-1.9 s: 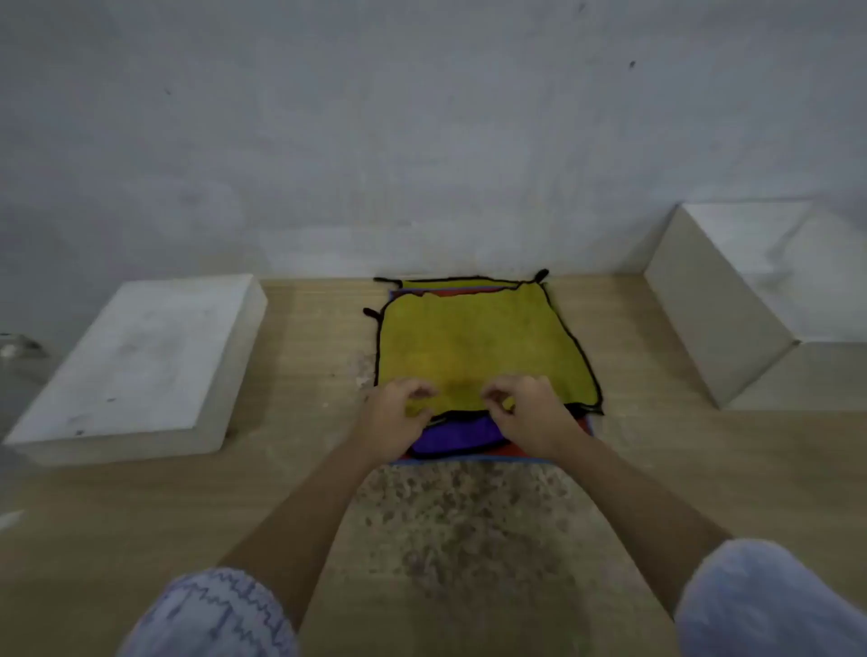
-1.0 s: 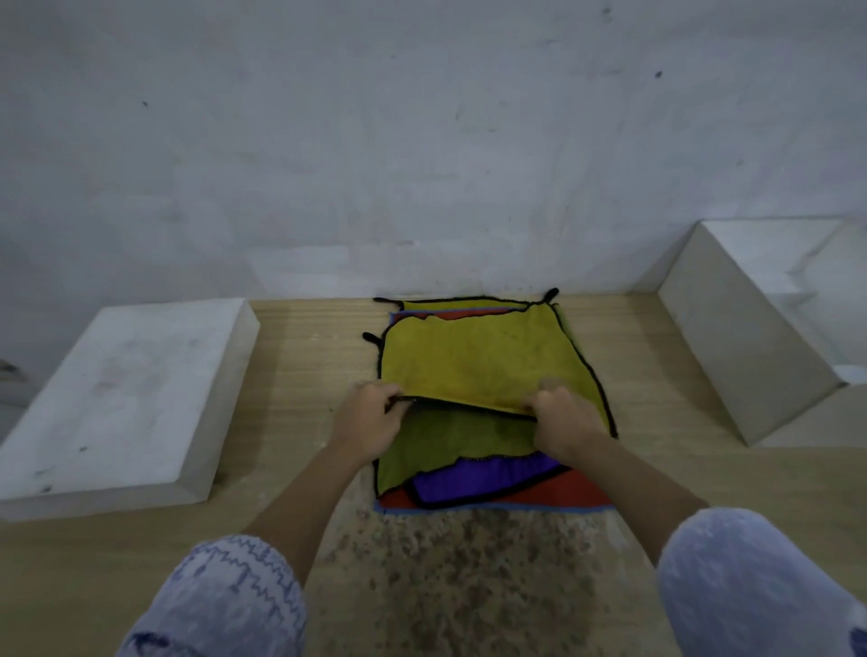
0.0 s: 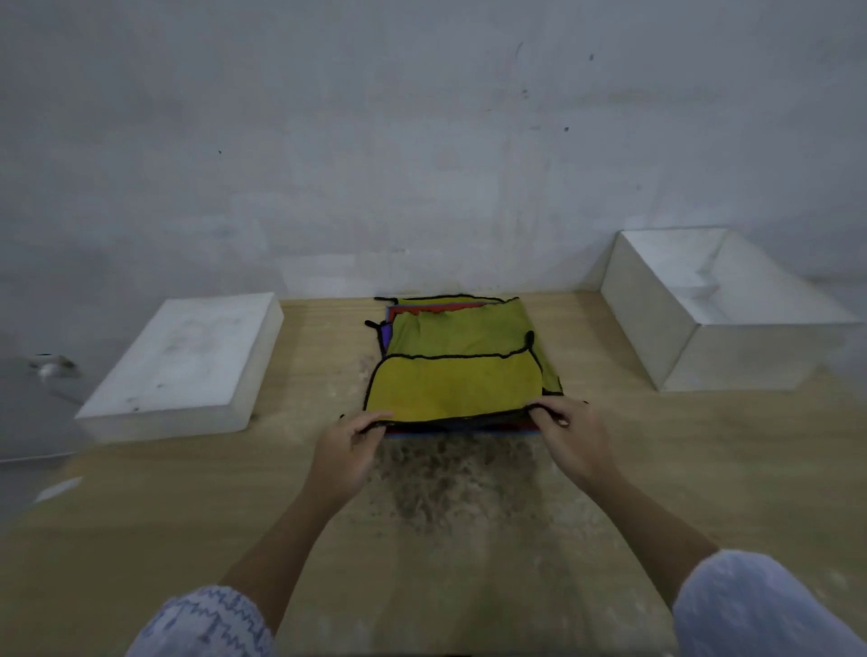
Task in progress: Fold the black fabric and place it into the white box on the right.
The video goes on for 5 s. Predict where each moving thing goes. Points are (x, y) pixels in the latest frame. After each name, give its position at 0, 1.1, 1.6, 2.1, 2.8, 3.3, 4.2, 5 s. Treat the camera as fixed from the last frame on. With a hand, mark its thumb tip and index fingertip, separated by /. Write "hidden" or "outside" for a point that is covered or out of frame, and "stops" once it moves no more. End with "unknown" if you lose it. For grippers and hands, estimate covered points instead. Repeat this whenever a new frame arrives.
yellow and dark grey cloth with black trim and loop: (455, 385) (465, 538) (467, 530) (467, 530) (470, 543) (471, 519) (460, 474) (466, 475)
left hand: (379, 425)/(393, 414) (427, 549)/(412, 500) (440, 524)/(395, 456) (431, 551)/(427, 530) (403, 628)/(398, 617) (366, 500)/(371, 496) (410, 450)/(407, 436) (433, 485)/(424, 441)
right hand: (534, 406)/(520, 405) (559, 530)/(566, 487) (508, 492)/(527, 451) (531, 543)/(522, 534) outside/(579, 642) (580, 485)/(574, 478) (520, 439)/(522, 416) (545, 464)/(554, 439)

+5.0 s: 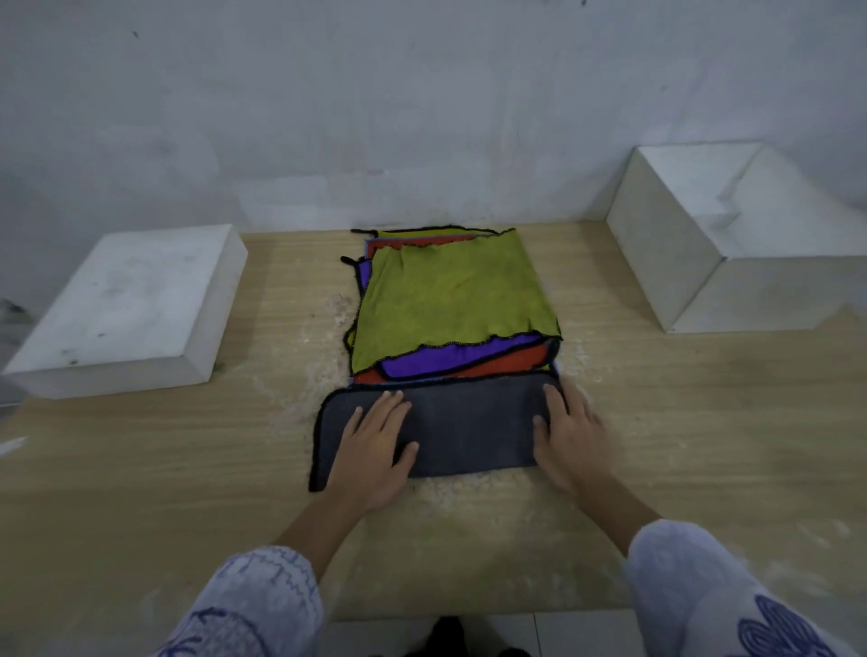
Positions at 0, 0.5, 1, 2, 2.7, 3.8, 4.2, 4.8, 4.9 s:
yellow and dark grey cloth with black trim and loop: (454, 428) (464, 425) (406, 426) (389, 434) (375, 437) (361, 437) (344, 435) (328, 432) (328, 432)
left hand: (416, 441)/(408, 391) (450, 439)/(445, 406) (419, 411)/(433, 420) (352, 417)/(355, 387) (347, 416)/(334, 381) (316, 421)/(323, 398) (333, 413)/(334, 402) (320, 419)/(332, 378) (307, 418)/(330, 374)
right hand: (540, 413)/(550, 386) (535, 413)/(555, 402) (476, 438)/(449, 439) (422, 441)/(424, 397) (397, 444)/(406, 388) (403, 409)/(412, 409) (359, 430)/(345, 424) (327, 443)/(361, 394) (324, 445)/(355, 389)

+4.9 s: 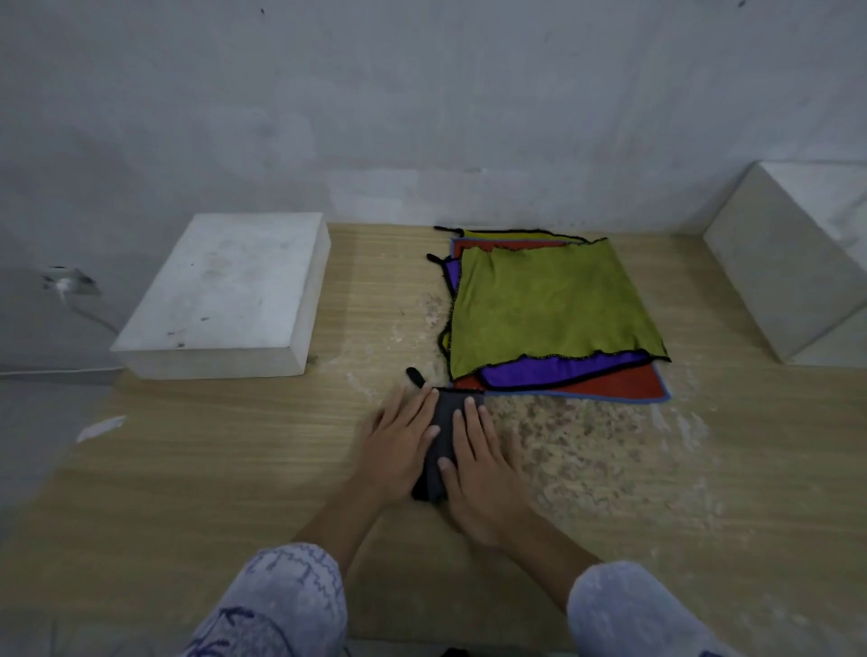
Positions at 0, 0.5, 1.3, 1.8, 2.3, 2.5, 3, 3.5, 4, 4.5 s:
yellow and dark grey cloth with black trim and loop: (444, 442) (444, 442) (446, 447) (451, 448) (451, 448) (454, 447) (469, 408) (659, 261) outside outside
left hand: (435, 428)/(434, 379) (439, 471)/(419, 479) (443, 474)/(420, 490) (431, 474)/(415, 482) (443, 466)/(430, 405) (433, 469)/(425, 408) (455, 415)/(452, 356) (613, 231)/(620, 223) (827, 169)/(853, 156) (833, 208)/(819, 183)
right hand: (454, 459)/(465, 398) (467, 432)/(457, 384) (467, 438)/(457, 389) (463, 444)/(460, 393) (473, 425)/(482, 392) (462, 427)/(480, 422) (470, 379)/(489, 385) (655, 227)/(643, 237) outside/(824, 185) outside/(859, 180)

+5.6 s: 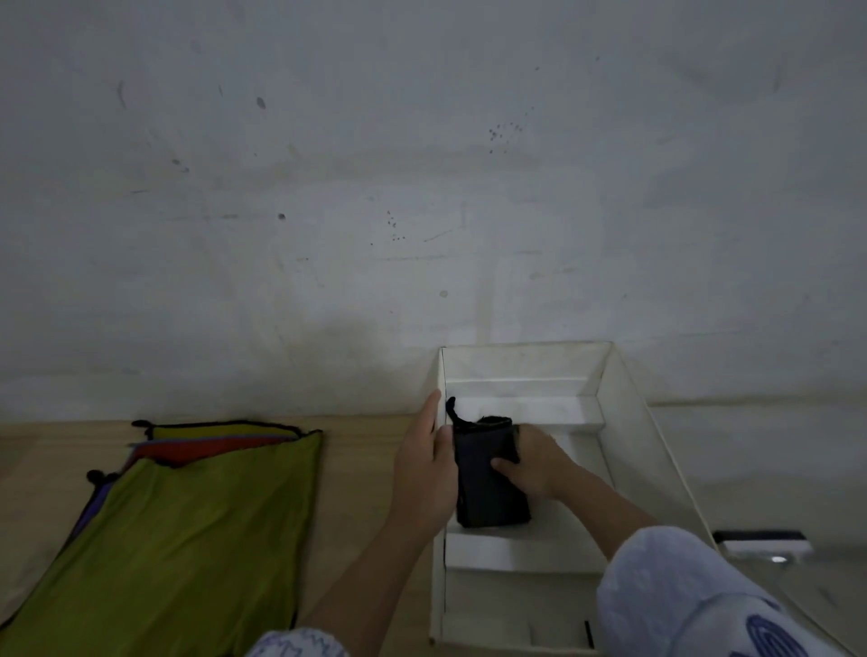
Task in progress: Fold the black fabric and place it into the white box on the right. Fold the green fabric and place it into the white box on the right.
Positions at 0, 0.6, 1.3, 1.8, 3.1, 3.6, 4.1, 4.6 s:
olive green and black cloth with thin edging: (183, 539) (183, 539) (183, 539) (183, 539) (183, 539) (189, 550) (154, 533) (149, 527)
left hand: (444, 419)/(438, 382) (446, 418)/(440, 382) (446, 420)/(441, 382) (445, 420)/(439, 383) (6, 620)/(19, 612) outside outside outside
right hand: (491, 459)/(509, 434) (468, 511)/(449, 462) (468, 514)/(449, 453) (502, 511)/(486, 438) (161, 603)/(163, 595) outside/(176, 628) (144, 624)/(142, 635) (193, 596)/(187, 608)

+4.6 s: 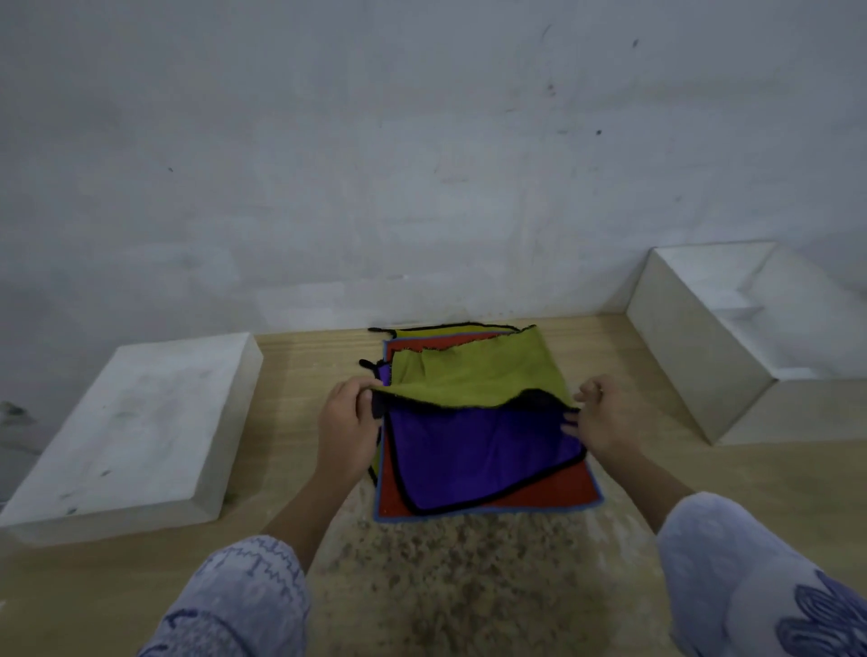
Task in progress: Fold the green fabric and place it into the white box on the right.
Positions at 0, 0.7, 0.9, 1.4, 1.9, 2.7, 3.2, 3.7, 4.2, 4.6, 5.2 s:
olive green and black cloth with thin edging: (474, 374) (470, 435) (464, 453) (464, 457) (443, 439) (446, 283) (472, 523) outside (490, 655) (490, 655) (470, 637)
left hand: (359, 389)/(376, 384) (382, 431)/(405, 425) (361, 466)/(382, 455) (359, 460)/(381, 448) (337, 399)/(358, 395) (281, 235)/(299, 233) (340, 634)/(347, 630) outside outside (424, 616)/(381, 550) (579, 656)/(587, 623)
right hand: (573, 390)/(573, 397) (506, 507)/(506, 450) (512, 518)/(498, 468) (525, 513)/(497, 471) (531, 405)/(518, 397) (595, 248)/(595, 250) (616, 598)/(613, 600) outside outside (553, 582)/(565, 522) (613, 544)/(586, 521)

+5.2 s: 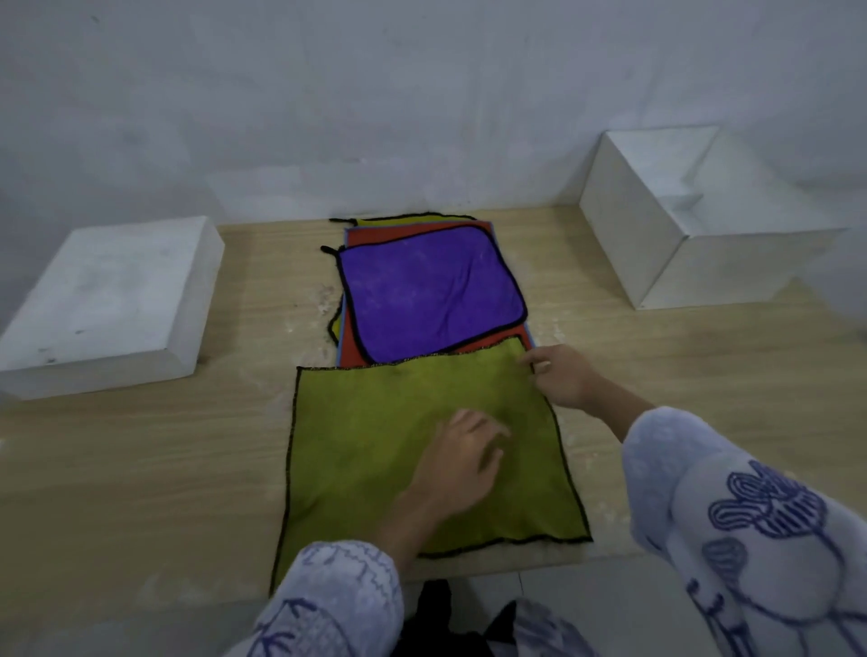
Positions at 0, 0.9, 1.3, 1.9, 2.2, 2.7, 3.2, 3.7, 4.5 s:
olive green and black cloth with thin edging: (417, 444) (430, 446) (396, 455) (346, 470) (348, 461) (348, 461) (348, 474) (358, 473) (354, 471)
left hand: (501, 443)/(510, 424) (518, 478)/(529, 451) (421, 488)/(446, 443) (292, 544)/(298, 480) (293, 538)/(285, 479) (305, 578)/(323, 485) (299, 544)/(309, 512) (294, 416)/(290, 430) (323, 443)/(310, 398)
right hand: (539, 376)/(520, 364) (531, 370)/(524, 349) (426, 360)/(417, 339) (352, 443)/(344, 421) (361, 482)/(355, 464) (426, 559)/(425, 546) (391, 537)/(404, 533) (383, 453)/(384, 424) (372, 436)/(386, 378)

